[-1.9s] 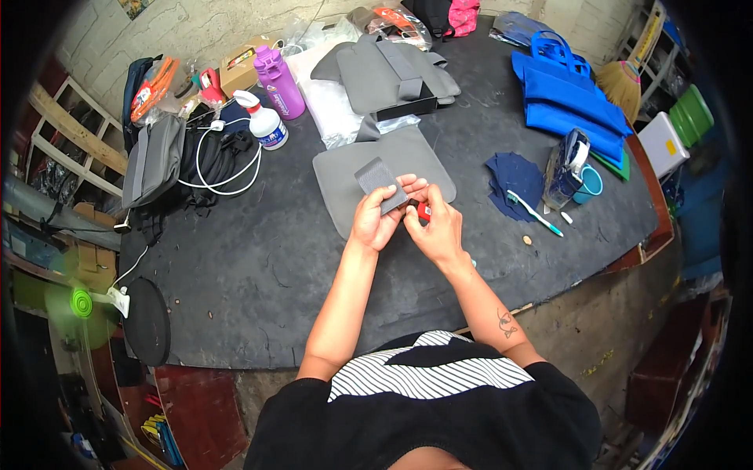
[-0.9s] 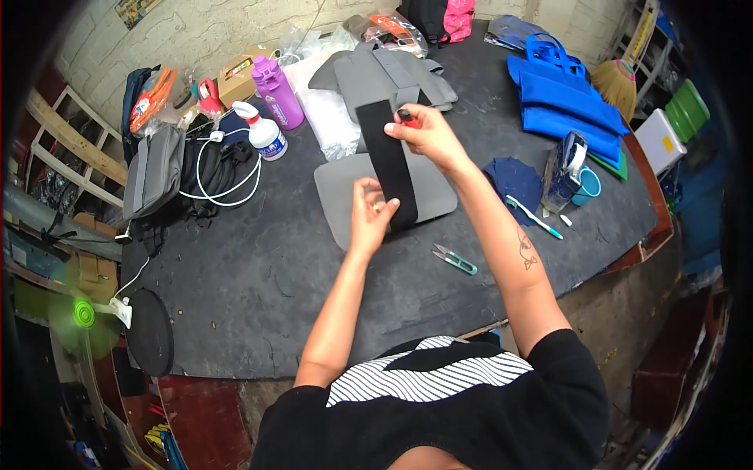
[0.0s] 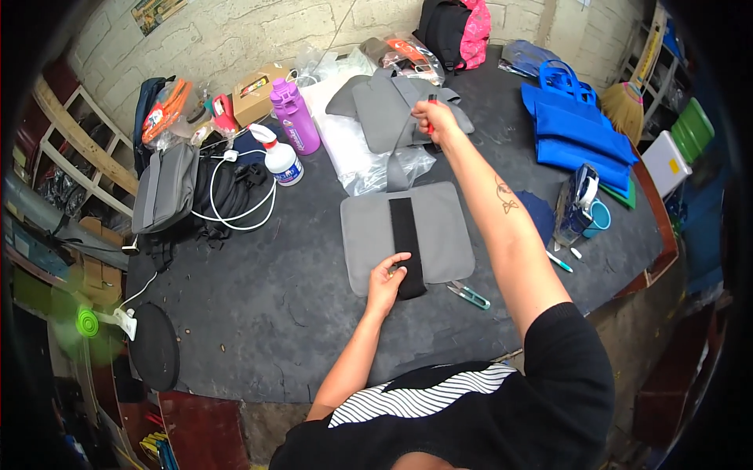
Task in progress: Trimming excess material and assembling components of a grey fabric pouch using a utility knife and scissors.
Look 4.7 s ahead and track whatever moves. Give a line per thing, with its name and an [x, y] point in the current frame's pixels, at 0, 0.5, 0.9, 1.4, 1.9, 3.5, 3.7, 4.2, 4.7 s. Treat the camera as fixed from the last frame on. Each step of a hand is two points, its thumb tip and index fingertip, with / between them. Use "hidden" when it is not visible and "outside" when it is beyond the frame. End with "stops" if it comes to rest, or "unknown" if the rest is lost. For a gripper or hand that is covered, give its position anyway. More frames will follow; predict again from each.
grey fabric panel with strap: [406, 239] [406, 242] [407, 237] [408, 238] [411, 241] [414, 223] stops
red lighter: [432, 115] [409, 151] [412, 104] [435, 126] [448, 147] [441, 244] [438, 245] [460, 243] [449, 267]
left hand: [404, 270]/[407, 256] [407, 270]/[409, 256] [406, 267]/[409, 254] [410, 249]/[410, 236] [409, 250]/[411, 239] [400, 221]/[417, 218] [408, 227]/[418, 217] [414, 235]/[414, 214] [416, 231]/[414, 211]
right hand: [409, 108]/[417, 111] [388, 159]/[407, 159] [389, 108]/[401, 106] [415, 96]/[417, 113] [431, 115]/[430, 134] [429, 245]/[431, 226] [429, 248]/[430, 228] [442, 241]/[450, 235] [440, 264]/[453, 259]

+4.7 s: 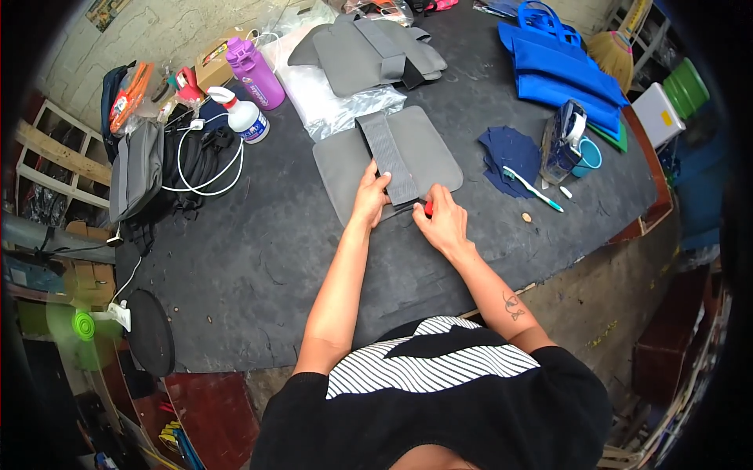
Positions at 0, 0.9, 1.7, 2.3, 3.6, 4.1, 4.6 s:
grey fabric panel with strap: [387, 162] [388, 162] [385, 161] [396, 168] [380, 190] [395, 197] [398, 189]
red lighter: [428, 208] [405, 218] [411, 215] [422, 169] [418, 227] [425, 177] [432, 179]
left hand: [390, 172]/[387, 152] [378, 163]/[383, 153] [365, 162]/[378, 157] [371, 144]/[386, 151] [361, 148]/[336, 143] [399, 169]/[359, 137] [386, 159]/[358, 126]
right hand: [417, 205]/[432, 199] [396, 218]/[410, 207] [403, 212]/[417, 202] [403, 173]/[406, 146] [403, 229]/[402, 191] [407, 179]/[409, 155] [410, 180]/[407, 152]

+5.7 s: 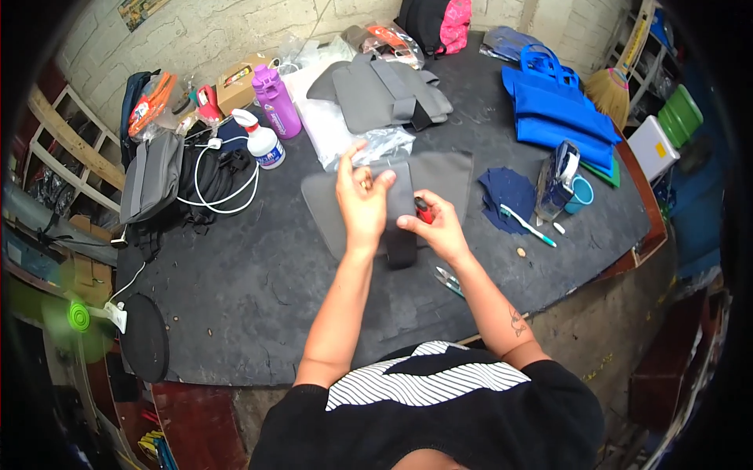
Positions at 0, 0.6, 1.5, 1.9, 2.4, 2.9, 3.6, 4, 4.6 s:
grey fabric panel with strap: [393, 204] [394, 221] [394, 225] [390, 191] [390, 186] [249, 253] [234, 299] stops
red lighter: [425, 213] [418, 226] [504, 236] stops
teal thread snips: [449, 281] [449, 281] [449, 281] [449, 281] [449, 281] [449, 281] [457, 240] [471, 243] [518, 188]
grey fabric panel with strap: [381, 94] [381, 94] [381, 94] [381, 94] [381, 94] [381, 94] [381, 94] [372, 85] [435, 201]
left hand: [389, 178]/[362, 143] [390, 195]/[365, 164] [332, 222]/[326, 212] [333, 196]/[327, 174] [328, 188]/[327, 171] [203, 293]/[193, 284] [337, 136]/[334, 127] [358, 103]/[357, 92] [306, 215]/[280, 207]
right hand: [401, 222]/[403, 206] [398, 239]/[405, 230] [460, 213]/[475, 207] [445, 194]/[455, 182] [448, 183]/[449, 168] [434, 265]/[436, 249] [460, 247]/[461, 245] [453, 247]/[467, 236] [502, 174]/[511, 170]

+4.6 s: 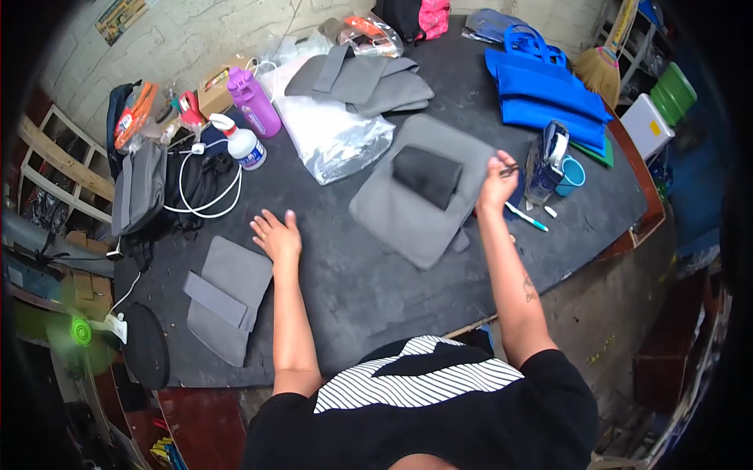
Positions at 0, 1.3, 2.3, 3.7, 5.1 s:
teal thread snips: [507, 172] [455, 246] [457, 224] [451, 184] [428, 218]
grey fabric panel with strap: [424, 188] [402, 217] [401, 234] [372, 200] [380, 236]
left hand: [294, 209]/[269, 203] [354, 225]/[347, 197] [427, 239]/[422, 216] [397, 189]/[392, 186] [398, 207]/[397, 208]
right hand: [490, 157]/[500, 153] [434, 254]/[437, 248] [442, 226]/[454, 211] [424, 184]/[431, 182] [419, 221]/[422, 215]

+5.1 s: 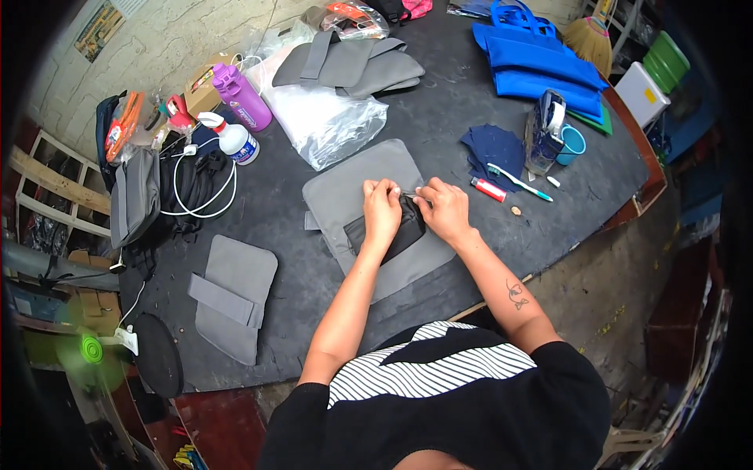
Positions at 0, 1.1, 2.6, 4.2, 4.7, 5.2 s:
teal thread snips: [426, 197] [435, 190] [421, 201] [448, 174] [399, 185] [426, 186]
grey fabric panel with strap: [379, 221] [380, 222] [375, 206] [388, 208] [406, 203] [405, 204]
left hand: [394, 189]/[393, 190] [402, 185]/[400, 188] [404, 203]/[398, 209] [369, 220]/[338, 200] [350, 215]/[353, 196] [372, 214]/[373, 210]
right hand: [417, 201]/[420, 194] [423, 196]/[431, 186] [417, 201]/[426, 193] [426, 180]/[432, 164] [390, 202]/[400, 181] [414, 200]/[427, 178]

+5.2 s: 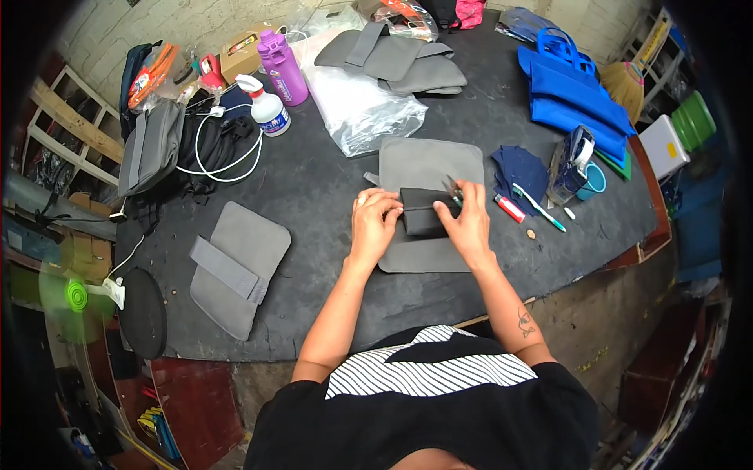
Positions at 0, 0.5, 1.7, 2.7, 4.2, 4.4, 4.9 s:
teal thread snips: [454, 193] [441, 210] [420, 214] [446, 169] [451, 192] [443, 195] [419, 195]
grey fabric panel with strap: [431, 206] [430, 205] [426, 207] [398, 188] [398, 180] [396, 177] [387, 178]
left hand: [396, 210]/[398, 206] [402, 213]/[404, 204] [393, 200]/[395, 207] [402, 196]/[410, 205] [389, 199]/[399, 206] [406, 203]/[410, 199] [403, 188]/[385, 189]
right hand: [440, 203]/[457, 185] [439, 214]/[447, 200] [423, 219]/[429, 210] [438, 176]/[448, 157] [436, 192]/[443, 179] [431, 202]/[436, 183] [414, 205]/[413, 181]

